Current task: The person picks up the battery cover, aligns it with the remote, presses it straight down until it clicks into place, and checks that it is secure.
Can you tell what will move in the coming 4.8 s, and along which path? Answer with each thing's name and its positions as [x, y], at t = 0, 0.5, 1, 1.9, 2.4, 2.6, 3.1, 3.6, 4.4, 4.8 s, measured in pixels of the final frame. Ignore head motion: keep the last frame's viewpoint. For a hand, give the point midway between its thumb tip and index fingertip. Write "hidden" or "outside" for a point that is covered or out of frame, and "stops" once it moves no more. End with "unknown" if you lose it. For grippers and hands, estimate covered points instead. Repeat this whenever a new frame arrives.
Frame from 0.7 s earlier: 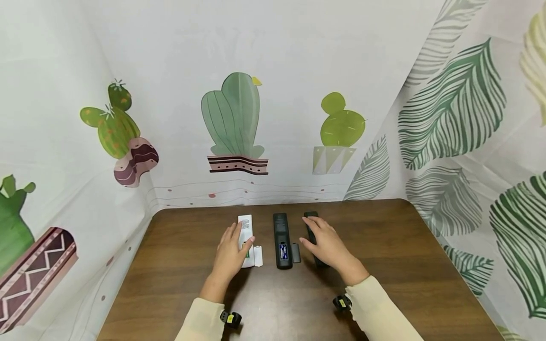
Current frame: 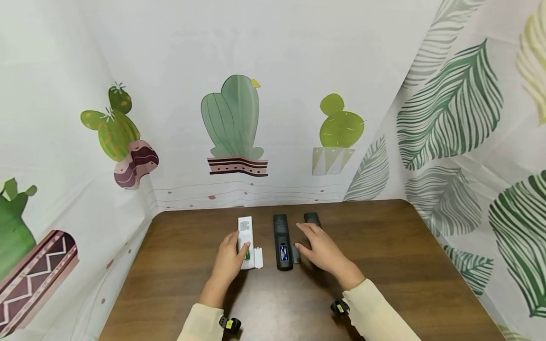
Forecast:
right hand: [298, 235] [293, 239] [286, 245] [275, 252] [269, 255] [266, 256] [262, 255] [261, 252] [258, 254] [256, 256]

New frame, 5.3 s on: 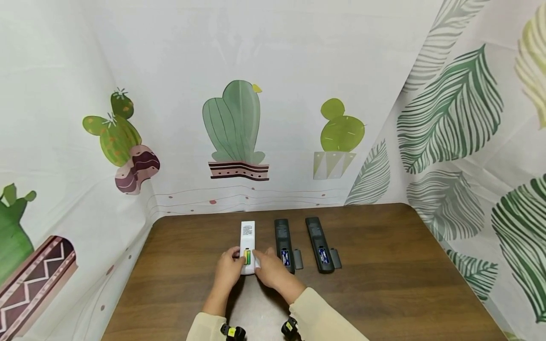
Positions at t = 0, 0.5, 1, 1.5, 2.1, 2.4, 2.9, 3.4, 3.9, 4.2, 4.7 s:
white remote control: [247, 246] [248, 247] [248, 246] [248, 246] [248, 245] [248, 245] [249, 245] [250, 243] [251, 242] [255, 241] [257, 240]
white battery cover: [257, 261] [256, 264] [257, 264] [256, 263] [257, 262] [258, 262] [258, 262] [260, 261] [262, 257] [266, 254] [268, 251]
left hand: [243, 254] [243, 255] [244, 255] [243, 255] [245, 254] [245, 254] [246, 253] [247, 252] [249, 251] [252, 250] [253, 250]
right hand: [256, 262] [257, 261] [258, 261] [258, 261] [258, 261] [258, 261] [259, 260] [261, 259] [264, 256] [267, 253] [269, 250]

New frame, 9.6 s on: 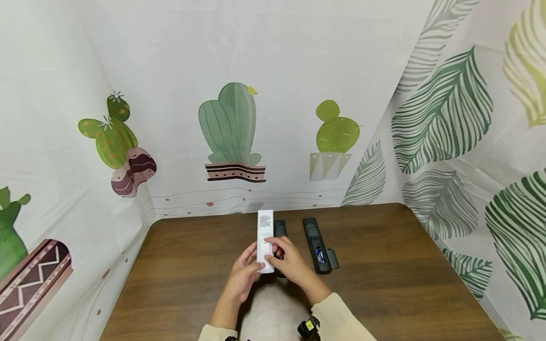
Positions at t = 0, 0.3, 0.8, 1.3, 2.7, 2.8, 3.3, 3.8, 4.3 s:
right hand: [267, 250] [267, 251] [267, 250] [273, 240] stops

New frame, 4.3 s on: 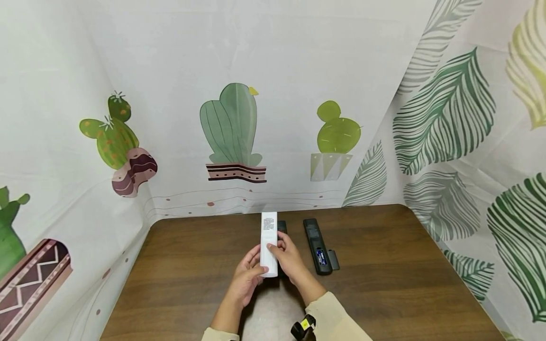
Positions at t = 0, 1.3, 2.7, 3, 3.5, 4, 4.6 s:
white remote control: [269, 244] [269, 245] [267, 244] [266, 244] [263, 243] [259, 242] [255, 245]
white battery cover: [269, 257] [269, 257] [268, 257] [266, 257] [264, 257] [260, 256] [255, 258]
left hand: [267, 258] [266, 259] [266, 258] [264, 258] [261, 256] [258, 256] [252, 256]
right hand: [273, 239] [273, 240] [273, 241] [273, 240] [271, 244] [268, 247] [263, 251]

